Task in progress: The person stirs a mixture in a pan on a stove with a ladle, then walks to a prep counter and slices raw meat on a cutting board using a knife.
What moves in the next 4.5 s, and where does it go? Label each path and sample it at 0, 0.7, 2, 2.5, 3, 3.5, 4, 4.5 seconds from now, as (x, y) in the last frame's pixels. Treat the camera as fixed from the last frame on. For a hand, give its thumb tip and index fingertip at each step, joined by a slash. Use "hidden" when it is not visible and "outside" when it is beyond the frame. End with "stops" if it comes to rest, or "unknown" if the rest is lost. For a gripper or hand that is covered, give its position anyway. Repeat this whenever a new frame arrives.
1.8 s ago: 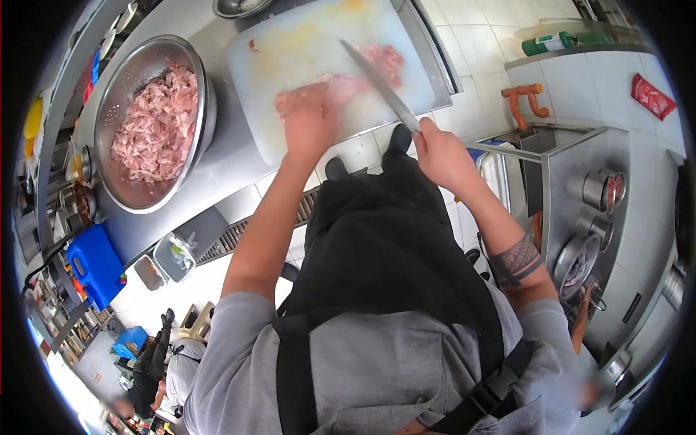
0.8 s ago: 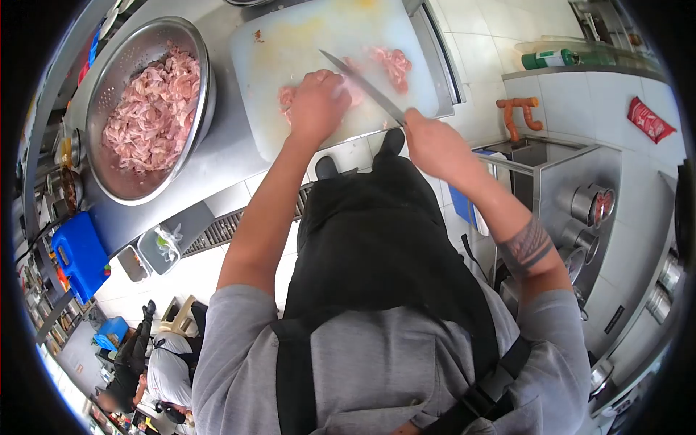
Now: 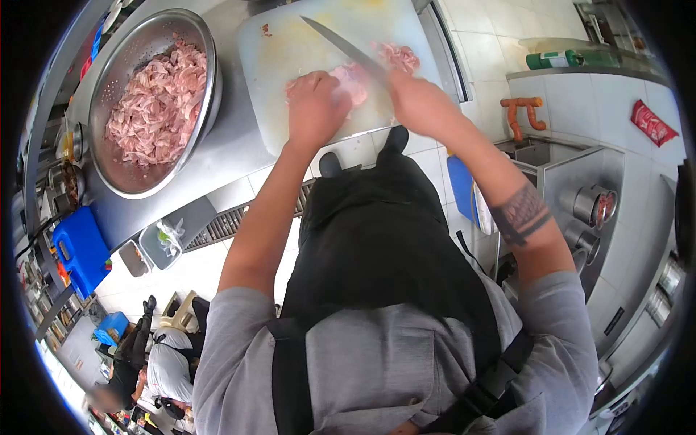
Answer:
long steel kitchen knife: (361, 59) (330, 60) (331, 34) (377, 78) (374, 95) (368, 105) (318, 70) (391, 88)
piece of raw pink meat: (328, 86) (322, 89) (316, 96) (318, 96) (318, 97) (318, 98) stops
left hand: (343, 97)/(337, 83) (348, 95)/(345, 83) (336, 105)/(333, 89) (333, 104)/(329, 91) (330, 102)/(326, 92) (323, 98)/(321, 92) (333, 102)/(331, 88) (326, 102)/(324, 92)
right hand: (396, 92)/(394, 84) (366, 98)/(367, 90) (371, 76)/(370, 65) (412, 118)/(417, 116) (408, 130)/(412, 128) (411, 143)/(416, 141) (357, 115)/(360, 105) (418, 130)/(425, 127)

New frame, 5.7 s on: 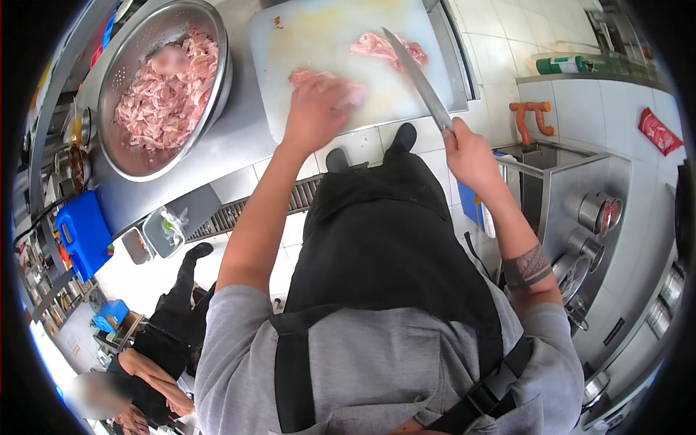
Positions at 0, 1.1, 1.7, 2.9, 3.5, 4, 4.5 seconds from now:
long steel kitchen knife: (424, 87) (387, 112) (380, 126) (417, 72) (405, 82) (396, 113) (370, 87)
piece of raw pink meat: (329, 89) (329, 86) (314, 86) (325, 97) (345, 75) (342, 76) (337, 77)
left hand: (343, 104)/(342, 92) (346, 99)/(342, 90) (339, 105)/(337, 96) (314, 83)/(303, 79) (309, 69)/(300, 64) (358, 88)/(358, 77) (350, 92)/(347, 80)
right hand: (446, 135)/(453, 135) (424, 144)/(426, 140) (419, 166)/(422, 164) (435, 114)/(441, 117) (424, 122)/(430, 124) (431, 161)/(434, 157) (406, 127)/(404, 121)

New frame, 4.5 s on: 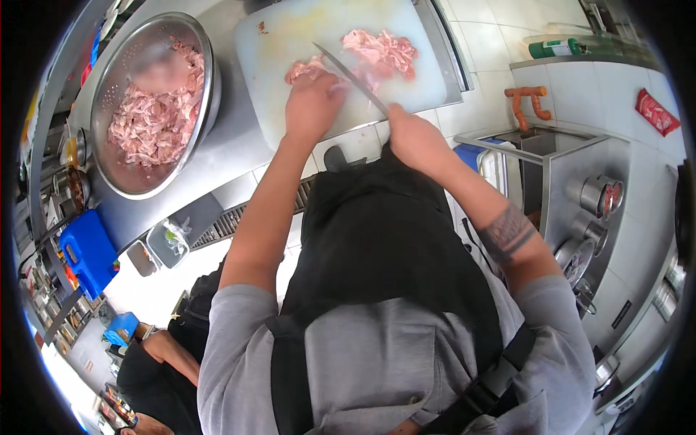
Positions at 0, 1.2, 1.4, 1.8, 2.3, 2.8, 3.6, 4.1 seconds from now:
long steel kitchen knife: (360, 86) (387, 103) (349, 57) (363, 77) (392, 90) (381, 119) (372, 93) (373, 113)
piece of raw pink meat: (326, 78) (320, 78) (320, 78) (303, 79) (318, 82) (321, 80) (330, 79) (305, 90)
left hand: (340, 93)/(337, 81) (361, 86)/(361, 76) (358, 86)/(361, 76) (313, 89)/(314, 78) (335, 94)/(336, 81) (346, 97)/(346, 84) (326, 76)/(324, 62) (336, 95)/(331, 86)
right hand: (399, 124)/(397, 118) (417, 146)/(421, 145) (386, 100)/(386, 96) (398, 118)/(403, 114) (409, 130)/(418, 131) (420, 166)/(422, 162) (408, 124)/(414, 122) (415, 150)/(422, 150)

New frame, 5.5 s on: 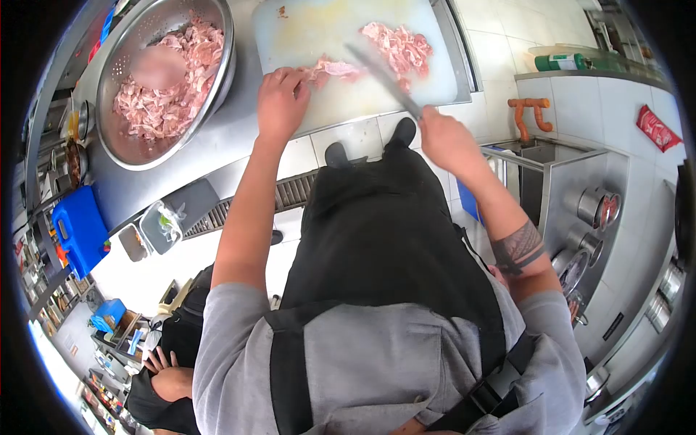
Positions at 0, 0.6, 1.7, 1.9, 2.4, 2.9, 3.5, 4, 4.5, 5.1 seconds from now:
long steel kitchen knife: (393, 88) (372, 89) (363, 55) (353, 92) (383, 106) (366, 58) (341, 86) (357, 99) (339, 114) (441, 52)
piece of raw pink meat: (325, 72) (320, 72) (307, 77) (304, 79) (316, 76) (318, 77) (317, 84) (309, 88) (307, 89) (322, 85)
left hand: (303, 86)/(304, 77) (306, 84)/(306, 74) (293, 89)/(291, 83) (288, 93)/(286, 85) (338, 77)/(333, 68) (299, 93)/(288, 79) (330, 89)/(326, 80) (297, 106)/(300, 94) (307, 100)/(304, 93) (325, 81)/(318, 71)
right hand: (423, 123)/(431, 122) (412, 130)/(412, 125) (391, 118)/(395, 113) (393, 128)/(396, 123) (419, 149)/(423, 145) (390, 123)/(397, 119) (379, 128)/(378, 121) (393, 138)/(404, 137) (379, 152)/(382, 146) (463, 89)/(463, 87)

